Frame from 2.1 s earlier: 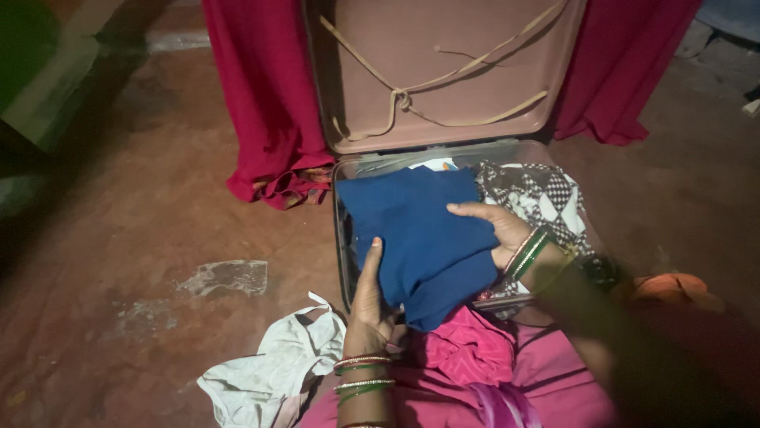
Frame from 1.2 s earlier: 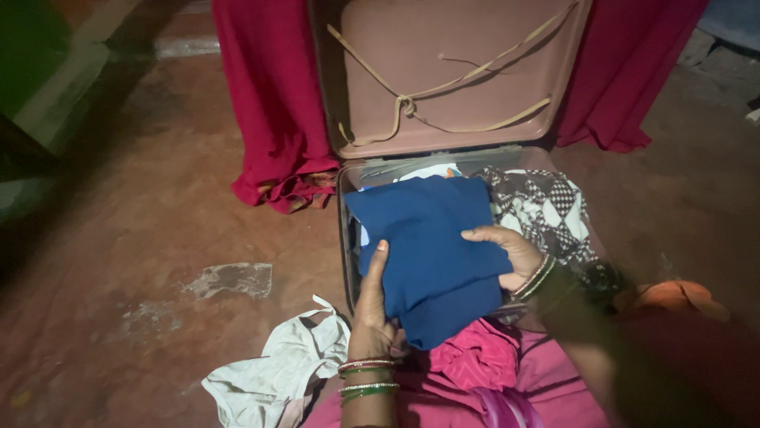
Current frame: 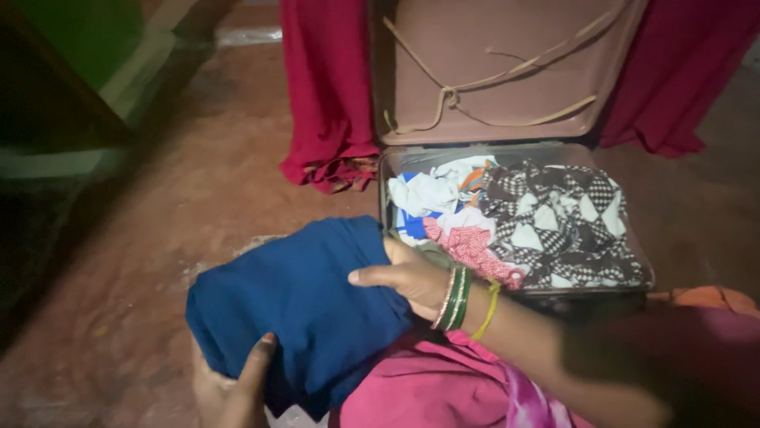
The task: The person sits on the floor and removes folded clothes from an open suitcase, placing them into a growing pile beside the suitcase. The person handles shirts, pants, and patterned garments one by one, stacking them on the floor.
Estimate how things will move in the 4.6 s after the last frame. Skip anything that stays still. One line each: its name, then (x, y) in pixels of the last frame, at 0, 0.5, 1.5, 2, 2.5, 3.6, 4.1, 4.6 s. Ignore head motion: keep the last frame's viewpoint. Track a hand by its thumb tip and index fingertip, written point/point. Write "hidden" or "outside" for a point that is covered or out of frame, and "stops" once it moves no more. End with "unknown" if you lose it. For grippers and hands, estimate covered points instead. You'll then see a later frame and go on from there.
folded blue garment: (303, 307) (287, 310) (306, 329) (307, 336) (305, 333) (297, 325) (293, 321) (297, 319)
left hand: (271, 337)/(215, 295) (249, 344)/(197, 313) (279, 350)/(237, 331) (280, 343)/(273, 342) (263, 339)/(257, 338) (272, 328)/(214, 319) (303, 320)/(269, 305) (305, 326)/(271, 312)
right hand: (352, 279)/(334, 244) (316, 284)/(300, 253) (333, 304)/(326, 286) (331, 298)/(333, 300) (323, 293)/(319, 290) (311, 299)/(326, 261) (321, 311)/(306, 268) (319, 327)/(308, 293)

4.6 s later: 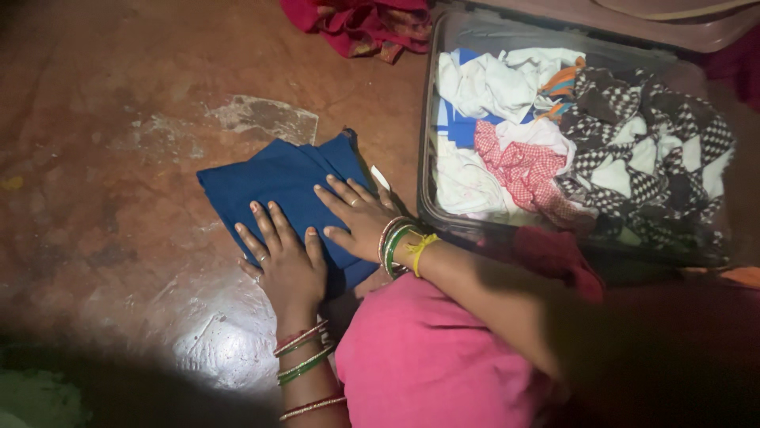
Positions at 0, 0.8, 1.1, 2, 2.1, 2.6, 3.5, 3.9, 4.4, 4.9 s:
folded blue garment: (297, 204) (274, 189) stops
brown and white checkered garment: (645, 155) (645, 155) (645, 155) (645, 155) (645, 155) (640, 151) (663, 153) (638, 161) (644, 181) (619, 189)
left hand: (311, 230)/(269, 204) (393, 218)/(346, 163) (543, 237)/(504, 159) (648, 251)/(683, 172) (643, 252)/(670, 175) (620, 223)/(639, 186) (634, 163)/(628, 158) (571, 165)/(583, 149) (580, 174)/(610, 168) (602, 185)/(647, 163)
right hand: (329, 234)/(318, 188) (399, 246)/(373, 165) (546, 251)/(535, 167) (636, 241)/(670, 170) (631, 238)/(663, 169) (623, 218)/(644, 175) (653, 236)/(708, 171) (689, 229)/(737, 186) outside outside

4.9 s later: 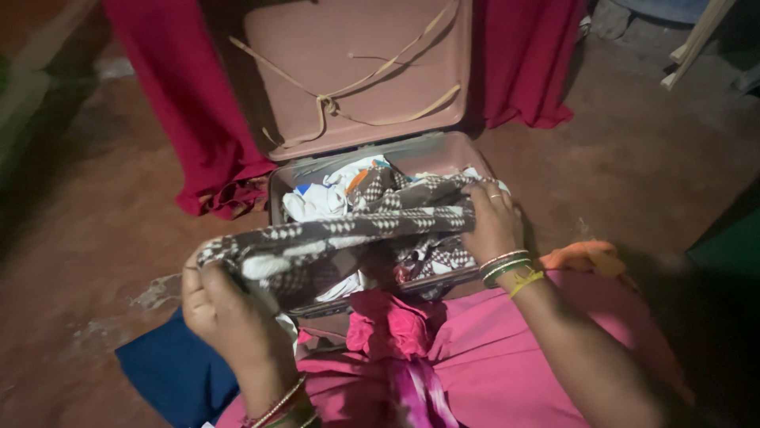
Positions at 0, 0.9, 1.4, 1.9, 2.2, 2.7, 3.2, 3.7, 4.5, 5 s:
brown and white checkered garment: (362, 238) (399, 236) (311, 272) (224, 314) (56, 366) outside outside outside outside outside
left hand: (212, 258)/(221, 241) (403, 288)/(317, 232) (285, 306)/(234, 271) (145, 379)/(86, 339) outside outside outside outside outside outside
right hand: (470, 229)/(466, 188) (403, 230)/(386, 213) (336, 301)/(348, 240) (297, 289)/(274, 287) (154, 314)/(113, 315) (28, 424)/outside (52, 421)/outside outside outside outside

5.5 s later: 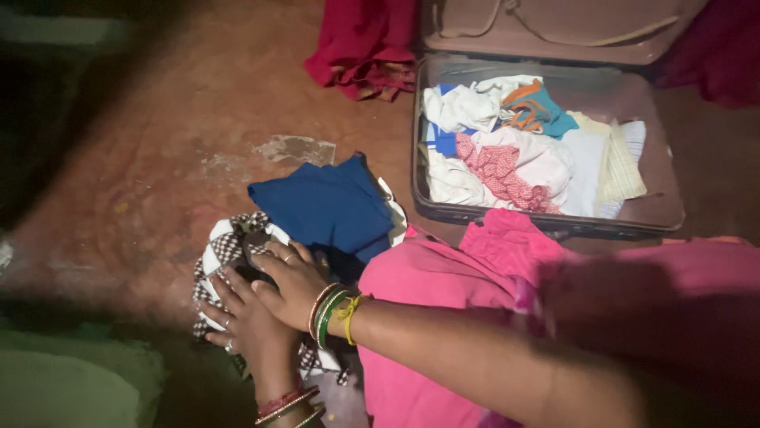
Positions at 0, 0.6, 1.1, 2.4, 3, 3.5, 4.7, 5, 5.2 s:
brown and white checkered garment: (243, 273) (258, 281) stops
white garment with red checked frill: (517, 169) (517, 169) (517, 169) (510, 170) (516, 172) (530, 162) (356, 153) (293, 190) (286, 206)
left hand: (288, 285)/(224, 268) (353, 219)/(308, 183) (483, 207)/(451, 153) (558, 219)/(532, 174) (563, 219)/(536, 175) (561, 211)/(535, 151) (402, 214)/(341, 150) (346, 224)/(282, 184) (336, 234)/(278, 200)
right hand: (261, 290)/(257, 257) (347, 213)/(323, 177) (482, 192)/(467, 150) (542, 189)/(573, 156) (548, 182)/(559, 176) (564, 165)/(563, 152) (389, 150)/(370, 138) (331, 184)/(313, 182) (324, 197)/(306, 201)

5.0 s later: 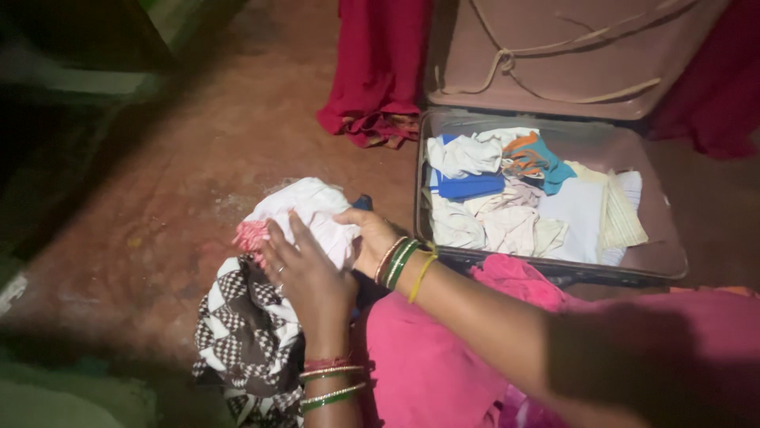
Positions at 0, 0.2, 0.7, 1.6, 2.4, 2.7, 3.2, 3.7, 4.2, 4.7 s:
white garment with red checked frill: (299, 220) (292, 235) (300, 250) (294, 258) (300, 253) (301, 254) (294, 253) (294, 270) stops
left hand: (347, 254)/(289, 213) (337, 264)/(284, 229) (341, 288)/(305, 240) (343, 290)/(280, 256) (312, 252)/(290, 235) (314, 253)/(289, 234) (320, 265)/(284, 240) (403, 227)/(376, 188) (515, 247)/(506, 204) (555, 263)/(523, 225)
right hand: (335, 215)/(319, 213) (328, 228)/(311, 231) (337, 243)/(342, 223) (334, 291)/(308, 245) (335, 286)/(314, 238) (335, 286)/(314, 239) (343, 281)/(325, 229) (408, 238)/(387, 190) (539, 238)/(515, 196) (550, 265)/(531, 217)

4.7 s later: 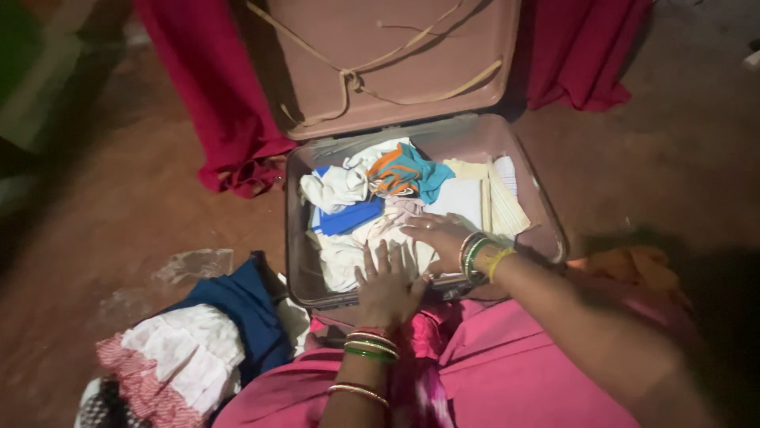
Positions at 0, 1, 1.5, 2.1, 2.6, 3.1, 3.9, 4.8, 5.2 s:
small cream cloth: (392, 238) (392, 238) (382, 233) (390, 230) (390, 226) (419, 217) (400, 240) (363, 261) (311, 265)
left hand: (428, 275)/(394, 242) (418, 273)/(386, 240) (414, 274)/(374, 235) (417, 265)/(366, 229) (385, 255)/(359, 219) (426, 251)/(394, 214) (393, 249)/(367, 243) (345, 276)/(324, 269) (281, 289)/(265, 274)
right hand: (431, 274)/(402, 230) (422, 276)/(398, 231) (405, 257)/(390, 229) (401, 242)/(391, 219) (410, 222)/(404, 206) (417, 222)/(409, 221) (407, 244)/(399, 224) (383, 256)/(380, 239) (330, 261)/(327, 247)

